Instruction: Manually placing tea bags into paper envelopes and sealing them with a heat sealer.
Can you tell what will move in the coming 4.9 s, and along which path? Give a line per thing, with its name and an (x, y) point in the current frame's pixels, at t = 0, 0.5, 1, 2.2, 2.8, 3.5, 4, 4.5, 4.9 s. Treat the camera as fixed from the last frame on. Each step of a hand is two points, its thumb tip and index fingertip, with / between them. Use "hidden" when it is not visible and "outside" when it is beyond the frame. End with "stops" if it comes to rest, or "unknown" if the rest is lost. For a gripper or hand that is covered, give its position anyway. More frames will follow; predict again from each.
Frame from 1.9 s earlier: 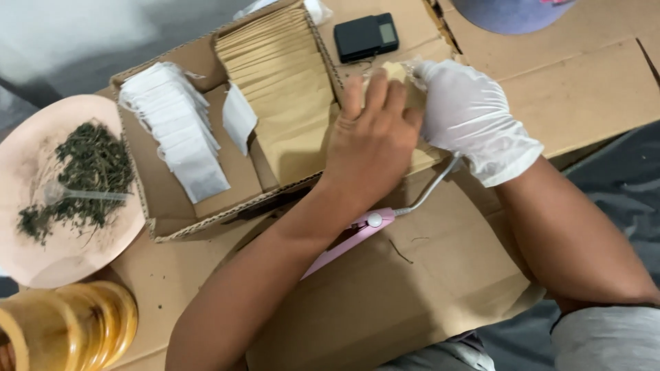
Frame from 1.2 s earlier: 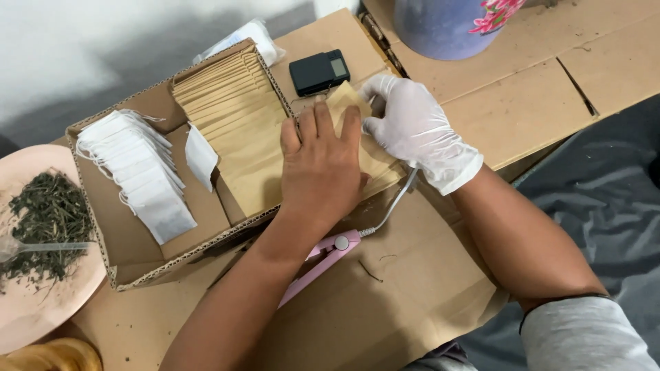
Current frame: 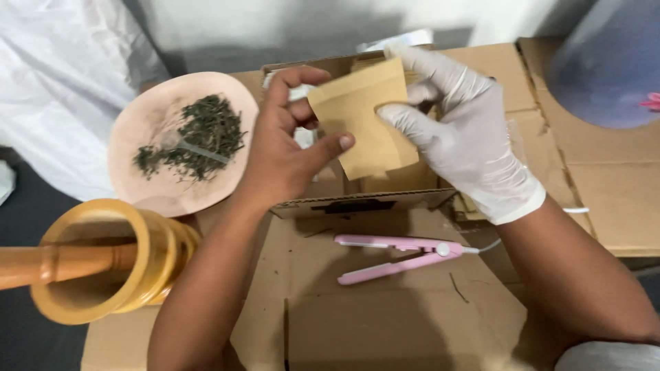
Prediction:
brown paper envelope: (365, 118) (341, 154) (330, 151) (329, 118) (328, 121) (327, 117) (314, 112) (322, 122) (318, 124)
left hand: (350, 138)/(324, 84) (334, 153)/(316, 116) (322, 136)/(308, 104) (364, 171)/(307, 68) (340, 152)/(309, 71) (334, 149)/(326, 109) (306, 143)/(339, 100) (323, 146)/(332, 82) (329, 153)/(304, 73)
right hand: (379, 108)/(391, 45) (352, 130)/(361, 72) (347, 134)/(345, 88) (346, 130)/(351, 83) (342, 132)/(349, 86) (338, 138)/(348, 81) (334, 146)/(342, 120) (333, 161)/(331, 124) (339, 158)/(333, 115)

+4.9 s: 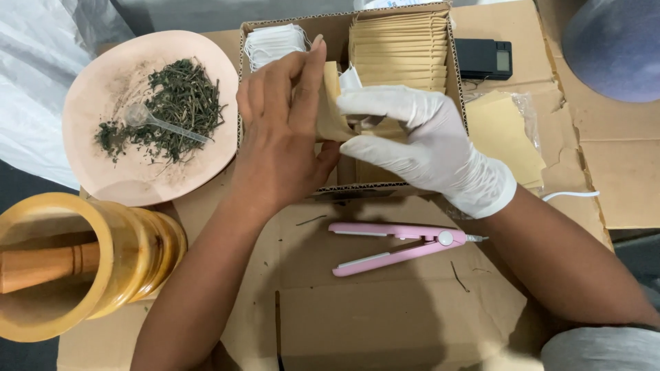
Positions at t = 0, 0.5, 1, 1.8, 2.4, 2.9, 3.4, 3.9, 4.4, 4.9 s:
brown paper envelope: (328, 108) (328, 107) (331, 109) (339, 117) (343, 113) (342, 115) (345, 115) (349, 114) (355, 117) (353, 121)
left hand: (338, 140)/(315, 49) (331, 144)/(316, 49) (337, 145)/(321, 51) (332, 143)/(345, 60) (334, 151)/(336, 57) (332, 145)/(341, 62) (329, 143)/(339, 66) (340, 152)/(345, 68) (345, 150)/(347, 69) (341, 159)/(343, 67)
right hand: (351, 148)/(346, 99) (380, 105)/(354, 101) (365, 116)/(398, 24) (357, 131)/(378, 32) (368, 112)/(405, 8) (358, 112)/(411, 15) (357, 130)/(400, 18) (362, 128)/(414, 10) (361, 136)/(408, 12) (363, 128)/(402, 3)

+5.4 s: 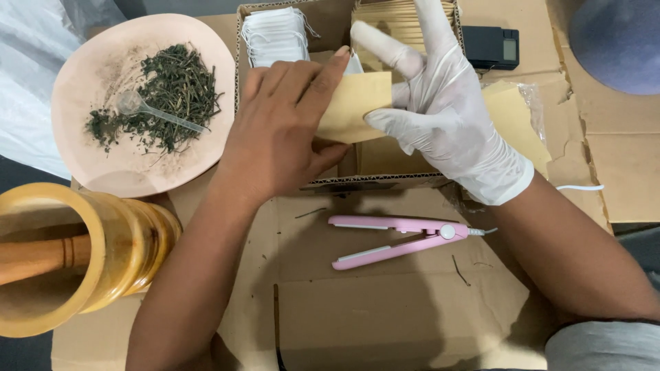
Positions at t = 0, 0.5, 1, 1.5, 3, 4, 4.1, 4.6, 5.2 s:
brown paper envelope: (351, 107) (340, 104) (347, 118) (349, 117) (322, 110) (319, 107) (320, 108) stops
white filled tea bag with string: (354, 65) (354, 65) (354, 65) (354, 65) (361, 64) (381, 67) (378, 68) (368, 64) (369, 61)
left hand: (342, 147)/(342, 54) (335, 140)/(335, 58) (346, 152)/(351, 92) (345, 168)/(347, 62) (332, 154)/(323, 78) (329, 151)/(319, 58) (326, 150)/(318, 65) (331, 155)/(316, 59) (332, 157)/(314, 62)
right hand: (371, 116)/outside (377, 92)/(401, 3) (375, 97)/(366, 85) (377, 92)/(359, 84) (380, 72)/(392, 57) (420, 67)/(415, 28) (412, 67)/(415, 25) (384, 78)/(397, 38) (377, 80)/(402, 37)

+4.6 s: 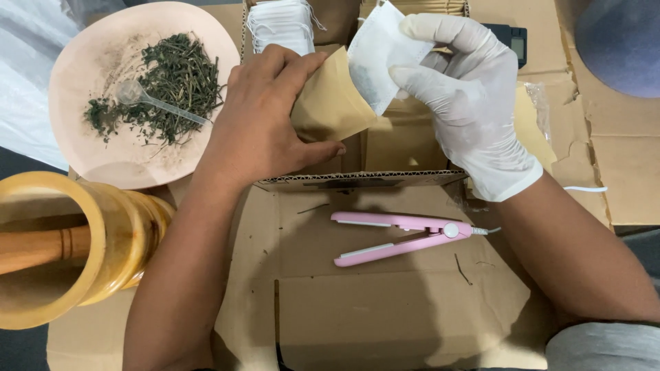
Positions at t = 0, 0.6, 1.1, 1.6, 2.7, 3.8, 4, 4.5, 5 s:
right hand: (396, 72)/(410, 31) (389, 74)/(416, 30) (377, 78)/(411, 34) (382, 75)/(414, 40) (372, 87)/(401, 47) (389, 74)/(400, 50) (380, 85)/(393, 57) (387, 79)/(394, 37) (383, 78)/(397, 68)

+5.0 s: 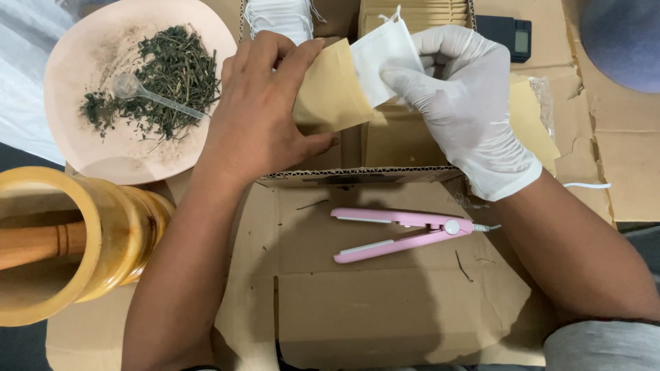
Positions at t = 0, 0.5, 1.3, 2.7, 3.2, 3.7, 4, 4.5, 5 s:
brown paper envelope: (330, 90) (331, 91) (332, 93) (336, 94) (337, 94) (337, 92) (337, 93) (338, 96) (346, 88)
white filled tea bag with string: (384, 60) (380, 71) (374, 76) (374, 80) (372, 78) (370, 75) (371, 76) (382, 83) (394, 74)
left hand: (331, 138)/(324, 41) (330, 140)/(325, 43) (330, 135)/(323, 45) (329, 140)/(326, 47) (329, 137)/(328, 45) (330, 135)/(326, 45) (328, 136)/(328, 44) (331, 136)/(334, 41) (330, 143)/(323, 26)
right hand: (384, 71)/(398, 61) (374, 86)/(387, 76) (380, 76)/(390, 69) (369, 92)/(375, 74) (370, 93)/(374, 46) (370, 98)/(374, 42) (368, 109)/(370, 32) (368, 113)/(381, 7) (367, 95)/outside

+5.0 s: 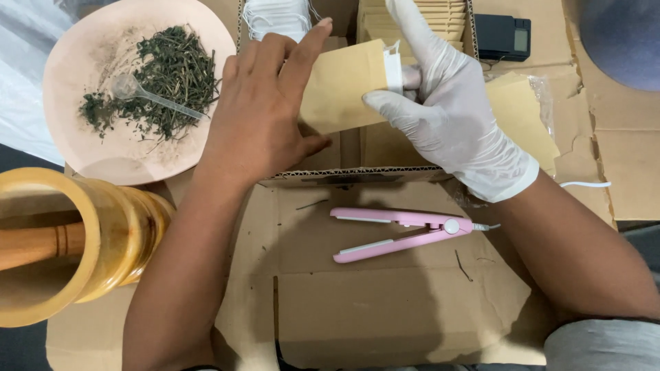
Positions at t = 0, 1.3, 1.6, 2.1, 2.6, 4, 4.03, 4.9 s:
brown paper envelope: (344, 88) (346, 90) (346, 88) (348, 95) (349, 88) (333, 98) (331, 97) (339, 106)
left hand: (329, 142)/(322, 26) (331, 148)/(329, 39) (329, 144)/(328, 38) (326, 139)/(337, 46) (328, 134)/(336, 46) (307, 81)/(307, 91) (303, 78)/(303, 88) (338, 118)/(317, 97)
right hand: (366, 94)/outside (365, 96)/outside (365, 95)/outside (365, 107)/outside (361, 97)/outside (364, 95)/(405, 10) (365, 93)/(411, 7) (366, 98)/(375, 28)

